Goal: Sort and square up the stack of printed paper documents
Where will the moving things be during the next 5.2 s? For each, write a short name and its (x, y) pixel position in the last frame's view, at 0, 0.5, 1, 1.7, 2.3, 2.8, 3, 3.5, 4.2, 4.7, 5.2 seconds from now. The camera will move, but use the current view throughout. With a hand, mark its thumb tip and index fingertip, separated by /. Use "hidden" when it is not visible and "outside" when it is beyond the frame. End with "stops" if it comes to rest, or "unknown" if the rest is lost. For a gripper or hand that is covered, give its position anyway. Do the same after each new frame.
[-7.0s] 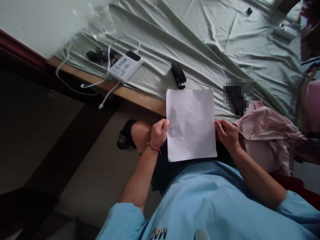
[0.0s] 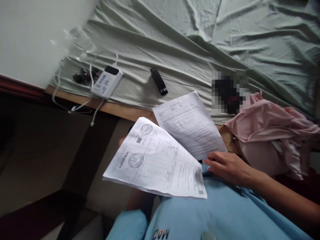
stack of white printed papers: hidden (167, 150) (180, 133) (189, 132) (189, 132) (188, 132) (188, 132) (189, 132) (189, 132) (190, 132) (191, 134)
right hand: (210, 167)/(205, 163) (201, 179)/(193, 169) (213, 156)/(212, 146) (211, 126)/(212, 121) (200, 101)/(194, 99) (202, 95)/(201, 97) (205, 103)/(205, 105) (205, 101)/(202, 104) (192, 94)/(188, 98) (181, 99)/(178, 102) (173, 102)/(174, 106)

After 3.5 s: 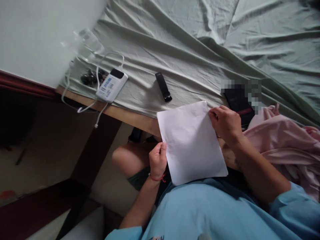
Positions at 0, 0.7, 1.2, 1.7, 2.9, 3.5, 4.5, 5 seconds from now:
stack of white printed papers: (191, 143) (191, 144) (192, 145) (194, 147) (192, 147) (198, 131) (198, 127) (195, 134)
left hand: (165, 143)/(168, 149) (164, 144)/(167, 150) (166, 146)/(168, 152) (168, 146)/(171, 151) (161, 121)/(165, 130) (165, 104)/(165, 110) (163, 102)/(164, 108) (158, 110)/(160, 116)
right hand: (212, 112)/(209, 114) (198, 104)/(194, 107) (186, 110)/(182, 111) (176, 111)/(177, 115) (173, 111)/(177, 117) (175, 95)/(177, 99) (174, 96)/(161, 96) (207, 100)/(204, 85)

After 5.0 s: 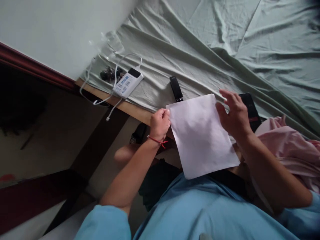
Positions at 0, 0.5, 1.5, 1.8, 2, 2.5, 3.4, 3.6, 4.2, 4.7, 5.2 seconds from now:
stack of white printed papers: (202, 136) (198, 136) (205, 129) (210, 131) (212, 133) (211, 133) (210, 138) (211, 138) (211, 139) (200, 135) (200, 130)
left hand: (169, 110)/(170, 115) (163, 115)/(165, 121) (180, 133)/(176, 140) (186, 129)/(183, 131) (192, 129)/(186, 130) unknown
right hand: (217, 104)/(216, 90) (217, 118)/(215, 120) (232, 115)/(228, 117) (237, 116)/(234, 118) (238, 116)/(235, 119) (235, 116)/(233, 118) (230, 117)/(227, 121) (228, 119)/(225, 122) (227, 120)/(225, 123) (225, 114)/(222, 117) (223, 113)/(219, 117)

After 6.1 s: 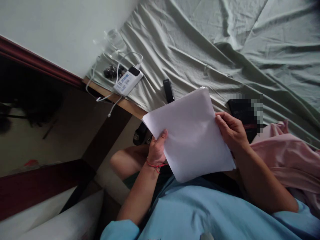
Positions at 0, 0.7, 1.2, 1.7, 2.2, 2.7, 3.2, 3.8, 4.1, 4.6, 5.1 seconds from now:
stack of white printed papers: (190, 135) (195, 133) (191, 137) (194, 136) (195, 137) (195, 138) (194, 138) (197, 139) (199, 139) (199, 134) (200, 132)
left hand: (166, 129)/(166, 125) (164, 135)/(167, 141) (163, 137)/(165, 136) (173, 142)/(177, 140) (171, 142)/(176, 142) (169, 141)/(170, 145) (170, 139)/(169, 145) (173, 140)/(171, 145) (173, 139)/(172, 145) (165, 126)/(165, 131) (165, 122)/(165, 128)
right hand: (215, 118)/(210, 120) (220, 131)/(219, 135) (218, 132)/(215, 127) (218, 130)/(217, 130) (219, 132)/(217, 132) (220, 132)/(218, 131) (219, 132)/(216, 131) (221, 130)/(220, 131) (224, 129)/(222, 131) (230, 131)/(227, 132) (230, 131)/(227, 131)

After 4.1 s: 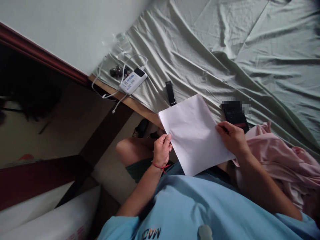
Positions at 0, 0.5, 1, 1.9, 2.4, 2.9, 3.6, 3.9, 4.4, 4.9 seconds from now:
left hand: (172, 134)/(172, 140) (166, 122)/(165, 127) (166, 119)/(165, 124) (164, 119)/(165, 123) (162, 117)/(164, 121) (165, 117)/(167, 122) (164, 117)/(166, 122) (168, 117)/(170, 123) stops
right hand: (217, 127)/(216, 129) (222, 128)/(219, 129) (222, 128)/(220, 129) (216, 129)/(218, 130) (215, 132)/(217, 133) (220, 130)/(221, 131) (217, 136)/(221, 138) (221, 139)/(224, 141) (223, 139)/(226, 141) (194, 167)/(197, 169)

